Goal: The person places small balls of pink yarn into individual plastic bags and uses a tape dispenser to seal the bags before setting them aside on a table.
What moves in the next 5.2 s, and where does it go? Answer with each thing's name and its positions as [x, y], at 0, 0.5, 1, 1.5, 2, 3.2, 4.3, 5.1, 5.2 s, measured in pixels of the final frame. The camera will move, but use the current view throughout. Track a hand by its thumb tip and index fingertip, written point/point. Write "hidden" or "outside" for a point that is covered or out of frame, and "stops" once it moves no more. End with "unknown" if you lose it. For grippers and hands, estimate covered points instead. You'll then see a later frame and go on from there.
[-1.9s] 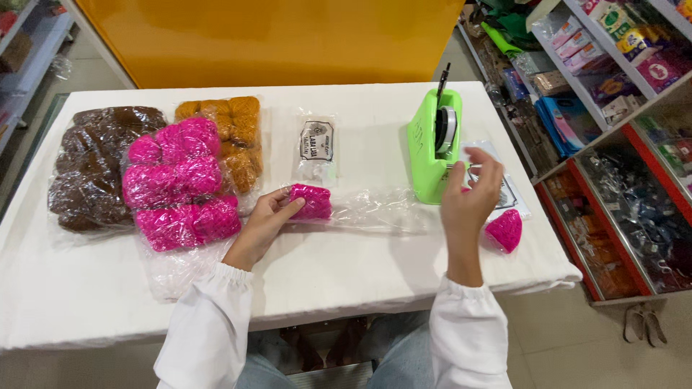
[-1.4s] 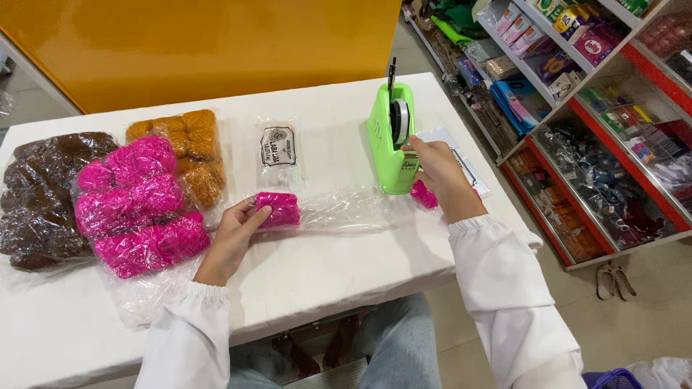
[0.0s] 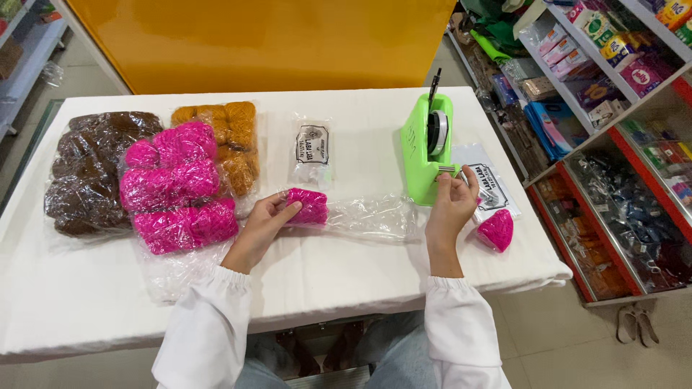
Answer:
pink yarn ball in clear plastic bag: [306, 206] [307, 206] [302, 211] [303, 213] [306, 216] [316, 215] [324, 205] stops
left hand: [301, 203]/[303, 193] [300, 203]/[302, 194] [306, 206]/[309, 194] [307, 206]/[310, 194] [312, 212]/[315, 198] [311, 214]/[315, 201] [341, 222]/[357, 206] [342, 221]/[363, 200] [344, 221]/[364, 199]
right hand: [443, 175]/[438, 182] [438, 180]/[435, 188] [305, 206]/[315, 211] [309, 210]/[312, 208] [324, 204]/[323, 208] [334, 188]/[330, 195] [346, 238]/[349, 248] [355, 259]/[366, 271] [387, 240]/[370, 225]

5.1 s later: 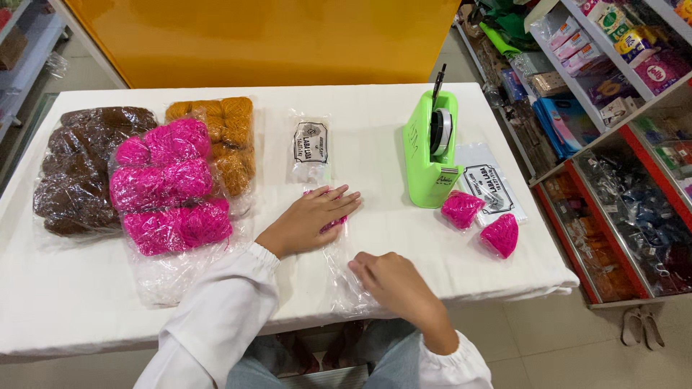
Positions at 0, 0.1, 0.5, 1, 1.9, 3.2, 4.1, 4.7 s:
pink yarn ball in clear plastic bag: [327, 209] [327, 209] [329, 204] [330, 203] [332, 202] [338, 199] [336, 195] [344, 201]
left hand: [339, 224]/[362, 203] [341, 225]/[363, 202] [342, 217]/[363, 203] [344, 215]/[364, 203] [344, 213]/[364, 202] [366, 208]/[370, 180] [363, 205]/[375, 184] [352, 191]/[364, 166]
right hand: [352, 265]/[364, 276] [386, 245]/[368, 230] [322, 336]/[314, 267] [361, 289]/[330, 282] [403, 311]/[380, 290] [340, 295]/[334, 271] [335, 307]/[323, 294] [337, 302]/[325, 297]

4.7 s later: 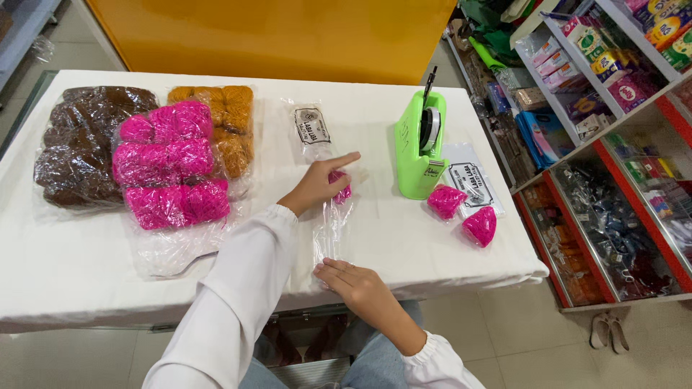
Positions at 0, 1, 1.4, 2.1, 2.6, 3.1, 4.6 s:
pink yarn ball in clear plastic bag: [338, 186] [325, 185] [324, 186] [330, 191] [330, 194] [330, 194] [329, 208]
left hand: [346, 178]/[359, 155] [316, 252]/[315, 240] [314, 251]/[308, 247] [322, 252]/[322, 249] [320, 249]/[318, 246] [319, 256]/[315, 249] [322, 248]/[320, 238]
right hand: [329, 279]/[318, 273] [354, 238]/[357, 226] [337, 262]/[333, 252] [340, 251]/[335, 250] [326, 258]/[325, 253] [332, 255]/[327, 252] [339, 247]/[339, 248]

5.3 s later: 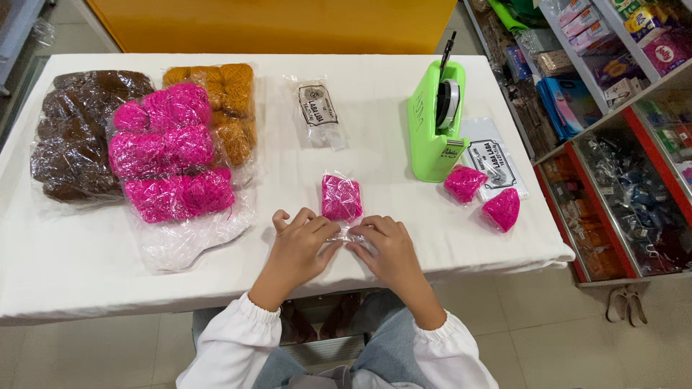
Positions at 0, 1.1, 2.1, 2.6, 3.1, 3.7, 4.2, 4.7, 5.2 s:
pink yarn ball in clear plastic bag: [341, 198] [347, 201] [348, 201] [354, 205] [356, 204] [353, 200] [344, 204] stops
left hand: [337, 241]/[338, 233] [336, 245]/[348, 235] [337, 231]/[321, 233] [336, 232]/[338, 226] [335, 242]/[340, 237] [342, 232]/[343, 224] [342, 218]/[343, 214] [340, 211]/[340, 199] [343, 207]/[350, 185]
right hand: [351, 242]/[351, 233] [359, 233]/[353, 229] [353, 238]/[347, 232] [350, 240]/[346, 232] [352, 241]/[346, 225] [349, 225]/[349, 223] [352, 215]/[350, 215] [349, 207]/[352, 192] [349, 204]/[358, 187]

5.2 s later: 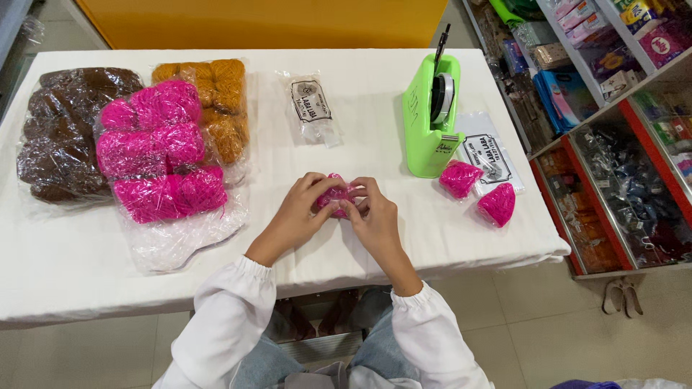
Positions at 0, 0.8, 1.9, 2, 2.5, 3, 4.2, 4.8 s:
right hand: [343, 202]/[353, 185] [344, 201]/[347, 194] [455, 125]/[444, 132] [451, 123]/[442, 129] [455, 140]/[445, 147] [446, 149]/[440, 158] [342, 210]/[344, 212] [340, 207]/[335, 199]

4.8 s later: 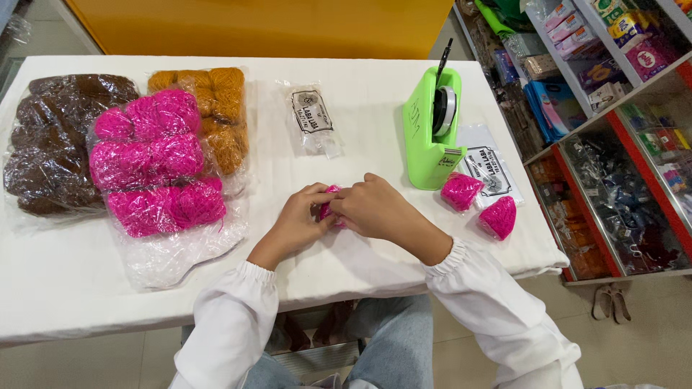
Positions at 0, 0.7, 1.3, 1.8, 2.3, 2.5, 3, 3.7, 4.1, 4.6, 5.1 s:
pink yarn ball in clear plastic bag: [332, 205] [335, 206] [340, 212] [341, 205] [340, 182] [331, 178] [459, 200] [489, 200] [499, 202] [485, 183] hidden
squarish wrapped pink yarn ball: [462, 191] [462, 191] [462, 191] [462, 191] [462, 191] [462, 191] [462, 191] [462, 191] [462, 191] [465, 182] [471, 170]
cone-shaped wrapped pink yarn ball: [498, 217] [498, 217] [498, 217] [498, 217] [498, 217] [498, 217] [498, 217] [498, 217] [498, 217] [490, 178] [492, 156]
left hand: [337, 221]/[345, 199] [339, 218]/[351, 205] [342, 225]/[345, 206] [342, 217]/[347, 184] [344, 201]/[334, 176] [335, 189]/[324, 200] [317, 202]/[318, 194] stops
right hand: [345, 218]/[338, 210] [348, 215]/[342, 208] [350, 219]/[344, 186] [354, 183]/[345, 179] [337, 188]/[339, 177] [334, 193]/[338, 183] [450, 213]/[482, 206] [498, 211]/[500, 207] [503, 201]/[554, 184] [452, 190]/[472, 162] [455, 185]/[473, 147]

